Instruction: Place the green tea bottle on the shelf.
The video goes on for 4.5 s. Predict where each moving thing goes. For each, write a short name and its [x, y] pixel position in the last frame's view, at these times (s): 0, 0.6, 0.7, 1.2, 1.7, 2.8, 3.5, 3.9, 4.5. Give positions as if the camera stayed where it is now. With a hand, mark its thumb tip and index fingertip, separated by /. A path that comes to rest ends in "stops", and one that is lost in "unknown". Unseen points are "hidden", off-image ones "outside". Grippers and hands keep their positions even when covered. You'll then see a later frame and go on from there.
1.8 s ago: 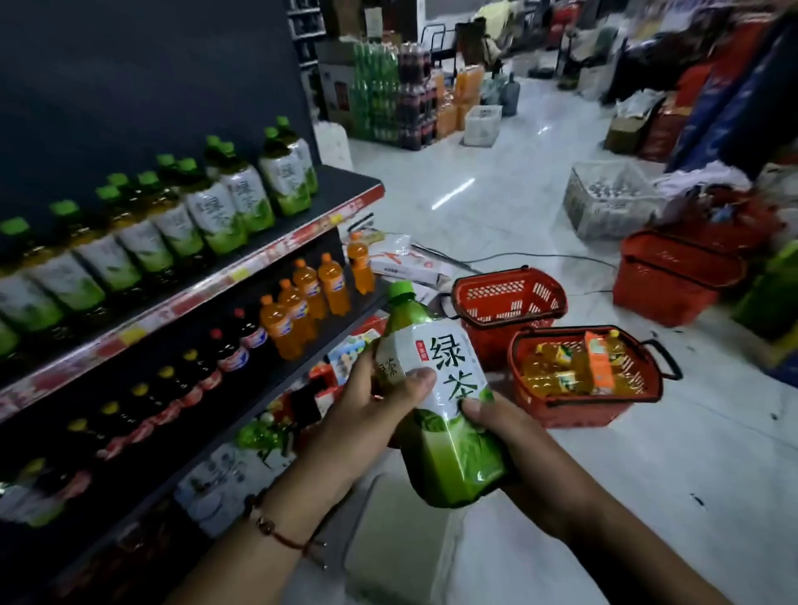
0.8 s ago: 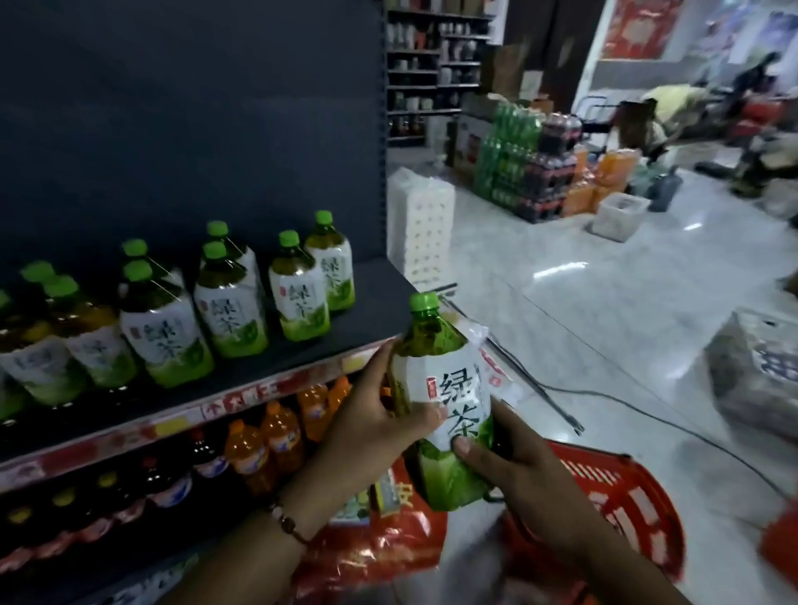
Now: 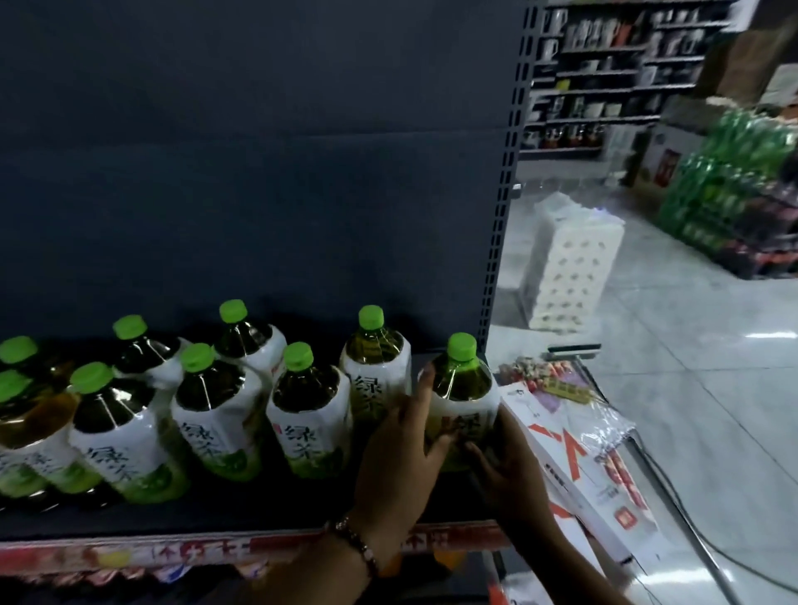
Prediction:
large green tea bottle: [461, 402] [451, 372] [452, 372] [457, 367] stops
left hand: [453, 429]/[429, 357] [446, 391]/[421, 331] [443, 389]/[418, 330] [391, 521]/[385, 453] outside outside outside outside outside
right hand: [465, 448]/[473, 407] [457, 420]/[469, 389] [456, 411]/[464, 386] [456, 499]/[449, 438] outside outside outside unknown

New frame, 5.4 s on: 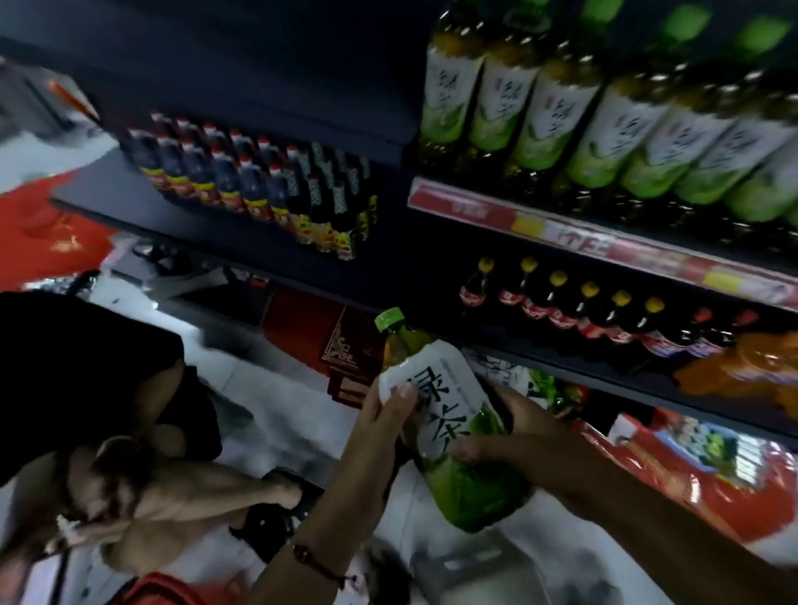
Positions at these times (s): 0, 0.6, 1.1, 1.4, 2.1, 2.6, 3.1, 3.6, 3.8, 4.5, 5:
large green tea bottle: [446, 422] outside hidden hidden outside outside outside outside outside hidden hidden
left hand: [421, 393]/[423, 375] outside unknown
right hand: [455, 460]/[451, 386] outside unknown

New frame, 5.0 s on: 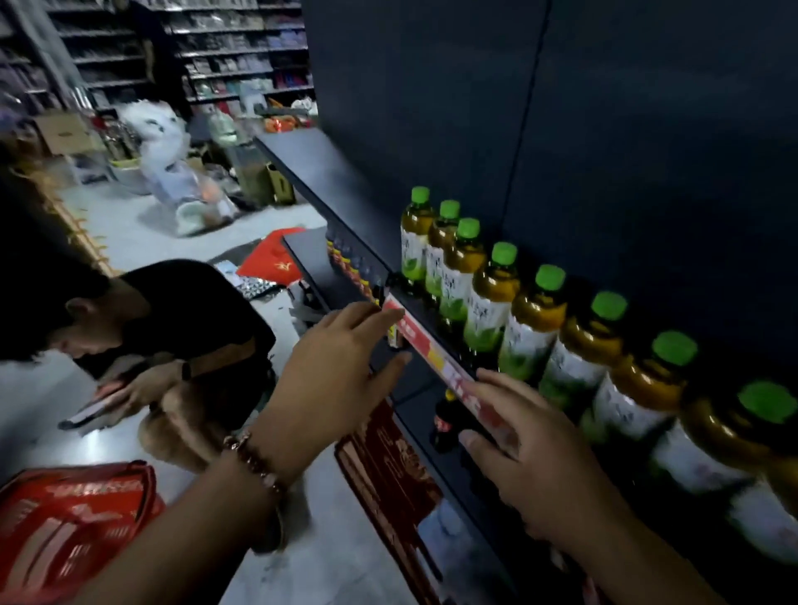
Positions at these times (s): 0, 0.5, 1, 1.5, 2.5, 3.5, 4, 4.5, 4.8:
slim green tea bottle: [416, 241] [409, 231] [411, 236] [406, 236] [393, 249] [426, 252] [407, 236] stops
slim green tea bottle: [441, 256] [441, 256] [436, 254] [427, 255] [419, 254] [429, 254] stops
left hand: [407, 353]/[398, 306] [401, 225]/[412, 181] [406, 235]/[424, 181] [404, 235]/[424, 184] [420, 263]/[460, 208] [396, 270]/[414, 243] [393, 224]/[410, 179] [442, 275]/[480, 221] [444, 274]/[481, 225]
right hand: [458, 426]/[454, 373] [406, 229]/[421, 192] [424, 217]/[445, 197] [416, 218]/[435, 214] [435, 248]/[471, 222] [418, 232]/[446, 200] [419, 224]/[453, 194] [468, 278]/[513, 233] [467, 273]/[512, 229]

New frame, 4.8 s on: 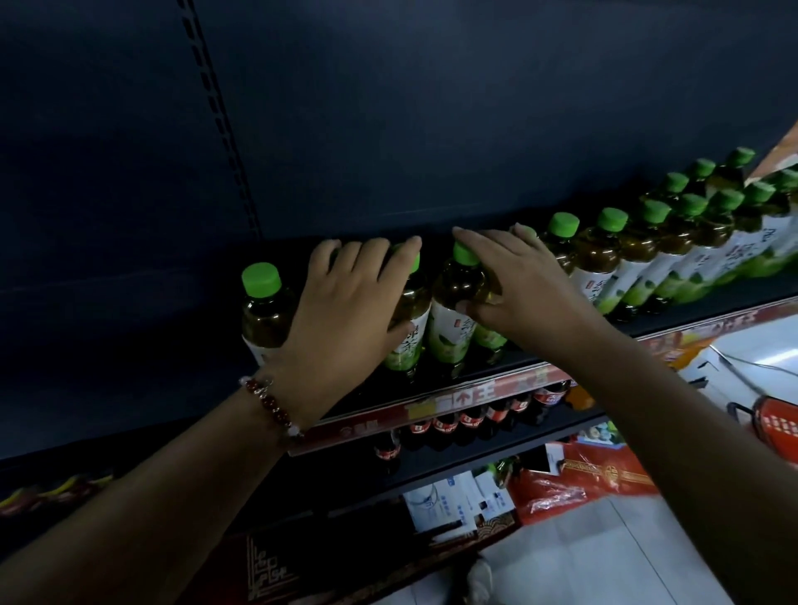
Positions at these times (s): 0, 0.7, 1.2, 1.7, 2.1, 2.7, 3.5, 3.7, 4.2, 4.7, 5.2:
slim green tea bottle: [454, 312] [463, 298] stops
slim green tea bottle: [491, 324] [507, 294] [505, 293] [503, 282] stops
slim green tea bottle: [557, 250] [557, 250] [557, 250] [563, 271] [560, 282] [572, 285] [561, 279] stops
slim green tea bottle: [596, 259] [596, 259] [596, 259] [596, 259] [596, 259] [596, 259] [597, 281] [594, 282] [592, 293] stops
slim green tea bottle: [632, 256] [632, 256] [632, 256] [632, 256] [632, 256] [632, 256] [632, 256] [632, 256] [655, 266] [659, 273] [674, 271]
left hand: [409, 324]/[403, 239] [488, 291]/[478, 222] [488, 285]/[469, 226] [535, 289]/[536, 207] [517, 292]/[529, 220] [550, 288]/[542, 214] [583, 272]/[566, 196] [584, 272]/[565, 197] [646, 267]/[655, 179] [604, 277]/[620, 212] [610, 274]/[623, 208]
right hand: [454, 297]/[456, 217] [515, 273]/[515, 208] [525, 282]/[514, 208] [563, 239]/[555, 188] [566, 250]/[545, 228] [577, 248]/[553, 206] [606, 242]/[584, 210] [605, 244]/[585, 206] [657, 233]/[629, 202] [649, 231]/[634, 207] [650, 230]/[636, 207]

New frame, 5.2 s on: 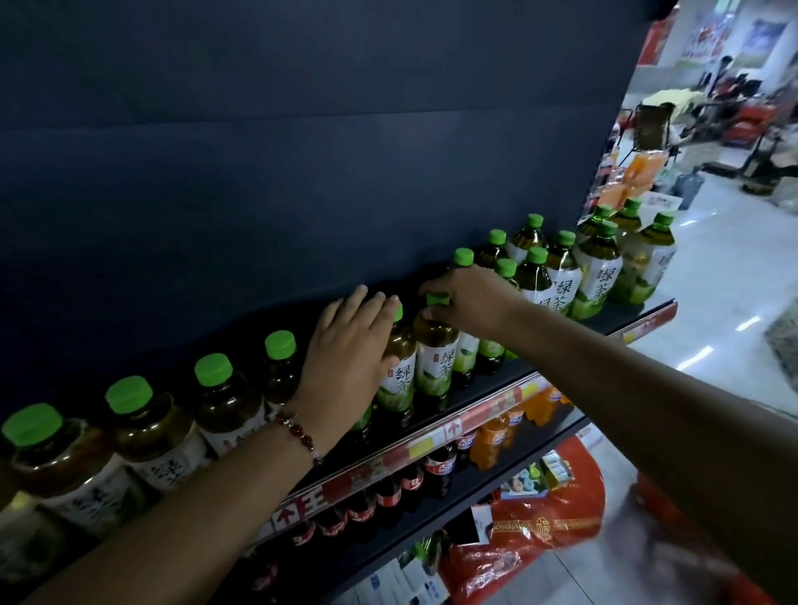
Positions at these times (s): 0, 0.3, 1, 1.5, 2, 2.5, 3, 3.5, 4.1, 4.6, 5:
slim green tea bottle: [466, 347] [466, 347] [483, 316] stops
slim green tea bottle: [495, 322] [495, 322] [495, 322] [495, 322] [515, 306] [516, 314] [519, 309] [519, 309] [518, 314] [521, 295] [521, 295]
slim green tea bottle: [461, 264] [461, 264] [461, 264] [461, 264] [461, 264] [461, 264] [461, 264] [478, 273] [481, 266] stops
large green tea bottle: [531, 287] [531, 287] [531, 287] [531, 287] [531, 287] [531, 287] [531, 287] [531, 287] [531, 287] [537, 299] [539, 308]
left hand: [396, 358]/[392, 294] [418, 342]/[396, 280] [456, 340]/[434, 275] [453, 342]/[433, 278] [499, 320]/[481, 255] [489, 321]/[473, 264] [492, 314]/[468, 270] [488, 317]/[469, 270] [488, 319]/[470, 270] [538, 307]/[520, 246] [529, 307]/[514, 255]
right hand: [426, 309]/[417, 287] [426, 312]/[422, 269] [467, 295]/[443, 270] [475, 297]/[455, 278] [501, 263]/[483, 242] [512, 284]/[491, 265] [478, 246]/[462, 231] [480, 267]/[456, 253] [519, 294]/[494, 274] [548, 244]/[540, 227] [552, 279]/[549, 276]

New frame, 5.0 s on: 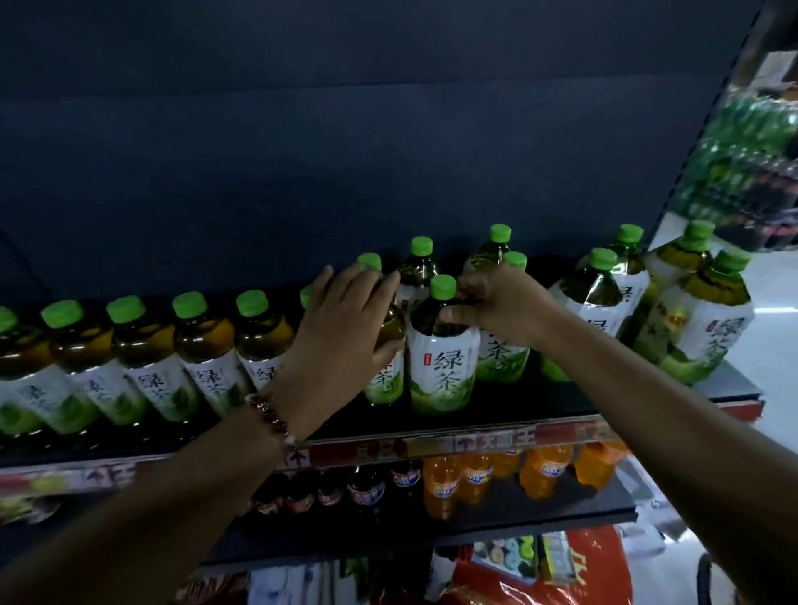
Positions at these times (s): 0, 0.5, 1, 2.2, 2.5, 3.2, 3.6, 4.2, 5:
large green tea bottle: [419, 274] [419, 274] [425, 279] [437, 281] stops
large green tea bottle: [505, 331] [505, 331] [505, 331] [507, 319] [514, 321] [521, 340] stops
large green tea bottle: [491, 258] [491, 258] [491, 258] [491, 258] [491, 258] [491, 258] [491, 258] [499, 271] [497, 276]
left hand: [399, 344]/[388, 272] [449, 351]/[442, 289] [429, 363]/[436, 317] [468, 341]/[454, 270] [461, 349]/[445, 277] [468, 348]/[446, 278] [468, 347]/[447, 275] [480, 330]/[447, 275] [482, 327]/[454, 260]
right hand: [441, 315]/[447, 310] [452, 231]/[443, 231] [415, 263]/[412, 248] [493, 270]/[493, 244] [506, 287]/[515, 281] [510, 306]/[510, 290] [513, 301]/[514, 296] [492, 218]/[498, 219] [485, 248]/[484, 255]

